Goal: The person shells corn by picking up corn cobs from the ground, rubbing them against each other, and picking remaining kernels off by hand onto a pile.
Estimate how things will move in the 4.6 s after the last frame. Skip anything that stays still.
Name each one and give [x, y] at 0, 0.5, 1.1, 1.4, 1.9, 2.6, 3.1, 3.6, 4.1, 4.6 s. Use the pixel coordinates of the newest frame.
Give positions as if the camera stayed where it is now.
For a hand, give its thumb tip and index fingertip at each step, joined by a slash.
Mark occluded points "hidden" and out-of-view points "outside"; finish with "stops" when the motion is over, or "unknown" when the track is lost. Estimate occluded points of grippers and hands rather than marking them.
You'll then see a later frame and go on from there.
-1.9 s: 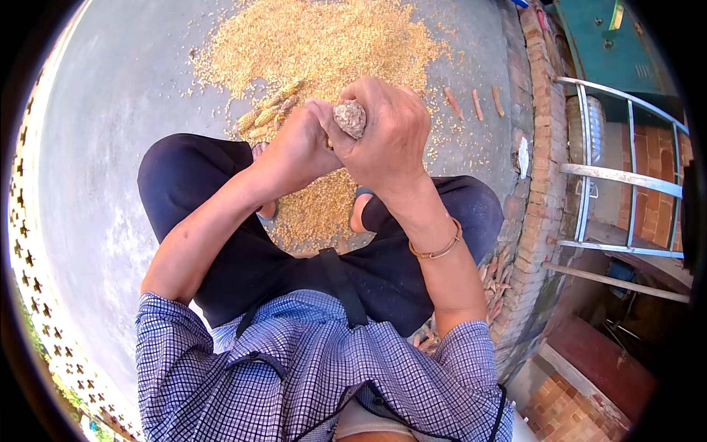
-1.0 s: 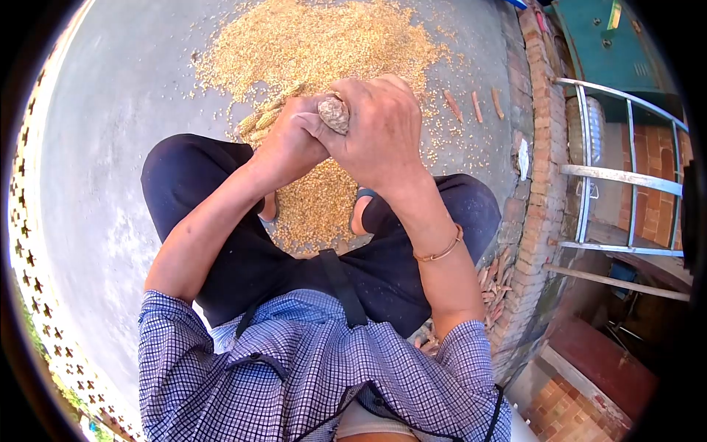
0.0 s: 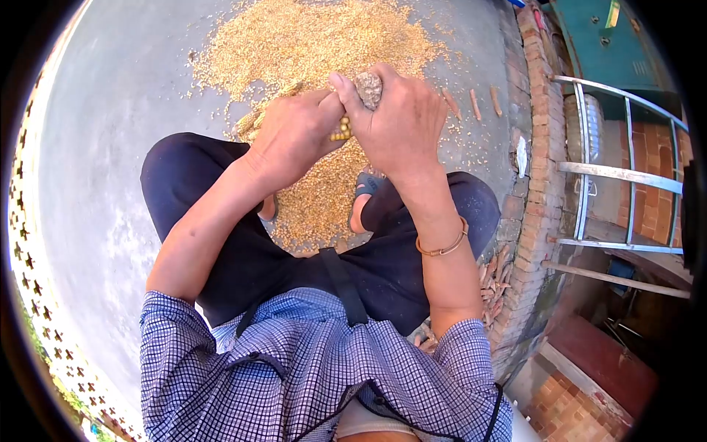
partly shelled corn cob: [341, 127] [348, 126] [328, 130] [355, 121] [323, 130] [336, 109] [353, 141] [341, 112] [345, 129] [339, 116]
bare corn cob: [367, 91] [390, 96] [353, 102] [394, 96] [344, 111] [383, 98] [362, 88] [393, 99] [364, 79] [339, 98]
left hand: [343, 135]/[330, 118] [353, 153]/[337, 125] [348, 140]/[337, 136] [336, 139]/[334, 119] [350, 144]/[328, 134] [348, 130]/[340, 118] [332, 141]/[330, 132] [341, 131]/[323, 117] [331, 140]/[333, 116] [338, 127]/[324, 120]
right hand: [335, 83]/[371, 87] [351, 69]/[377, 96] [314, 102]/[351, 103] [352, 64]/[370, 85] [314, 102]/[360, 102] [334, 88]/[381, 86] [330, 91]/[377, 104] [347, 72]/[376, 90] [331, 67]/[359, 88] [298, 98]/[343, 92]

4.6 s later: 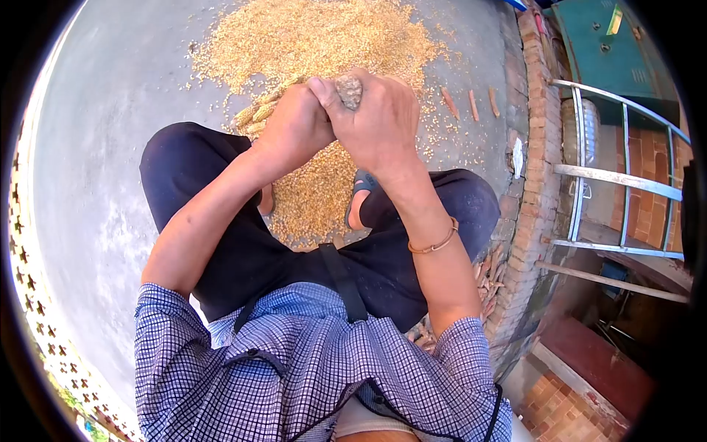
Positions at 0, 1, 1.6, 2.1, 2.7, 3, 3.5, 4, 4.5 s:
partly shelled corn cob: [347, 110] [337, 82] [346, 100] [333, 65] [320, 64] [334, 77] [357, 98] [356, 107] [342, 110]
bare corn cob: [349, 92] [352, 98] [392, 118] [366, 127] [409, 129] [406, 114] [427, 89] [417, 94] [353, 125]
left hand: [345, 121]/[331, 113] [348, 112]/[334, 107] [335, 117]/[328, 91] [354, 82]/[356, 79] [327, 65]/[344, 59] [332, 72]/[362, 81] [349, 90]/[368, 113] [356, 141]/[358, 104] [362, 142]/[358, 116]
right hand: [309, 89]/[353, 85] [316, 85]/[361, 82] [356, 57]/[368, 96] [385, 44]/[352, 76] [428, 49]/[410, 67] [416, 51]/[402, 52] [398, 59]/[387, 36] [373, 69]/[369, 63] [325, 114]/[346, 96]

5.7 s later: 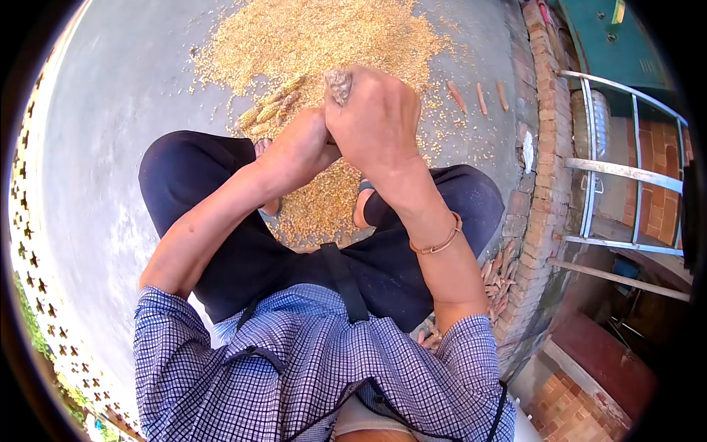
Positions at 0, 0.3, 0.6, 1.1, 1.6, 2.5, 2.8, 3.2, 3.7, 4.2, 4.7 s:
partly shelled corn cob: [343, 99] [346, 96] [341, 103] [353, 114] hidden hidden [356, 112] [341, 98] [356, 107] [355, 102] [354, 97]
bare corn cob: [339, 86] [401, 109] [369, 104] [394, 83] [338, 97] [336, 93] [386, 119] [352, 119] [387, 112] [344, 96] [418, 96]
left hand: [347, 143]/[352, 122] [362, 127]/[355, 111] [355, 143]/[348, 133] [363, 136]/[355, 124] [352, 137]/[356, 125] [350, 138]/[353, 125] [363, 138]/[350, 127] [351, 129]/[337, 131] [356, 133]/[355, 123] [351, 150]/[349, 150] [365, 131]/[361, 126]
right hand: [336, 86]/[348, 94] [399, 31]/[378, 54] [331, 100]/[343, 83] [358, 58]/[355, 76] [323, 93]/[347, 93] [321, 93]/[338, 87] [365, 47]/[355, 72] [324, 109]/[342, 77] [387, 40]/[365, 58] [325, 99]/[344, 95] [390, 56]/[381, 62]

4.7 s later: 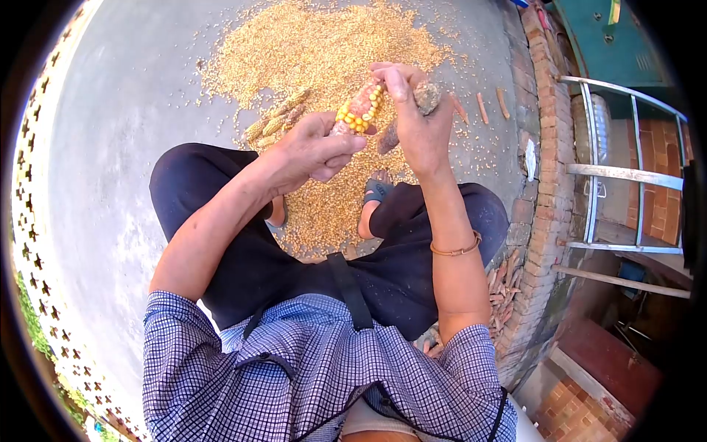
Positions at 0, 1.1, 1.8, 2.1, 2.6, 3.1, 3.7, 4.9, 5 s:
partly shelled corn cob: [356, 113] [342, 116] [348, 114] [351, 113] [356, 111] [339, 128] [358, 110] hidden hidden
bare corn cob: [415, 110] [358, 135] [349, 133] [362, 95] [404, 107] [367, 119] [416, 115] [352, 128] [342, 123]
left hand: [366, 146]/[363, 141] [351, 148]/[343, 153] [356, 144]/[357, 134] [343, 161]/[353, 138] [359, 128]/[364, 126] [356, 144]/[352, 145] [355, 122]/[345, 127] [350, 137]/[343, 140] [343, 146]/[341, 146]
right hand: [388, 73]/[380, 79] [328, 123]/[338, 104] [318, 126]/[337, 104] [336, 102]/[360, 110] [376, 71]/[369, 83] [341, 113]/[358, 107] [395, 63]/[386, 81] [318, 123]/[343, 107] [317, 121]/[348, 115]

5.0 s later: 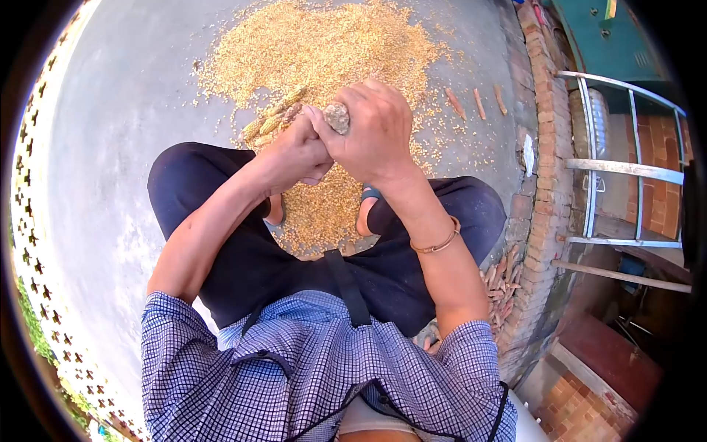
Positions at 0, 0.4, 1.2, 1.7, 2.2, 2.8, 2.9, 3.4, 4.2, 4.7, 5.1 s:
partly shelled corn cob: hidden [347, 124] [355, 119] [362, 114] [362, 118] [363, 122] [358, 101] [364, 101] [372, 102] [365, 90] [362, 80]
bare corn cob: [336, 118] [370, 133] [333, 118] [411, 117] [345, 125] [386, 142] [388, 135] [394, 95] [407, 89] [392, 100] [384, 91]
left hand: [338, 141]/[336, 142] [351, 136]/[347, 124] [346, 150]/[341, 148] [367, 135]/[364, 144] [350, 151]/[355, 147] [360, 130]/[353, 135] [353, 106]/[362, 128] [381, 124]/[379, 102] [372, 113]/[368, 88] [357, 89]/[368, 107] [353, 88]/[364, 106]
right hand: [311, 117]/[342, 111] [349, 78]/[355, 99] [322, 109]/[346, 112] [388, 70]/[379, 86] [331, 115]/[352, 116] [406, 61]/[380, 79] [403, 64]/[382, 77] [371, 75]/[378, 80] [385, 62]/[381, 72] [395, 42]/[382, 62] [354, 65]/[358, 66]

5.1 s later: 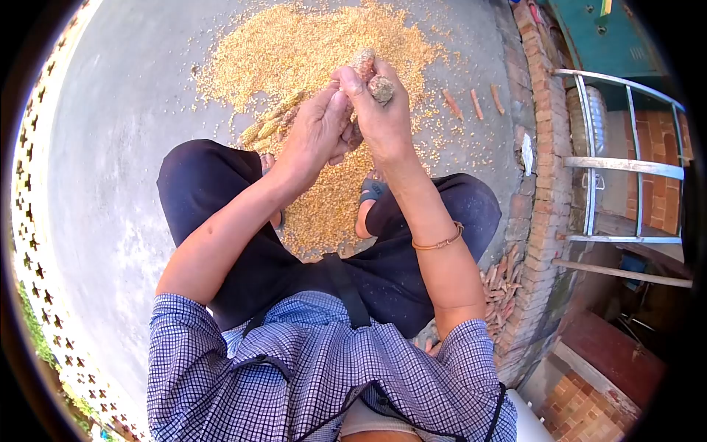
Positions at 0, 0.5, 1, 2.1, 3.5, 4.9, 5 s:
partly shelled corn cob: [356, 83] [354, 87] [341, 91] [357, 83] hidden hidden hidden
bare corn cob: [378, 93] [401, 90] [390, 105] [409, 116] [498, 149] [400, 100] [396, 98]
yellow ear of corn: [252, 131] [252, 131] [252, 131] hidden [251, 133] [292, 54] [288, 33]
left hand: [346, 91]/[358, 109] [344, 83]/[368, 105] [326, 77]/[365, 106] [318, 82]/[342, 98] [262, 136]/[260, 130] [270, 57]/[281, 55] [259, 38]/[276, 35]
right hand: [347, 68]/[351, 69] [385, 48]/[371, 67] [368, 65]/[364, 52] [410, 57]/[391, 52] [489, 125]/[505, 102] [382, 99]/[390, 80] [377, 95]/[387, 77]

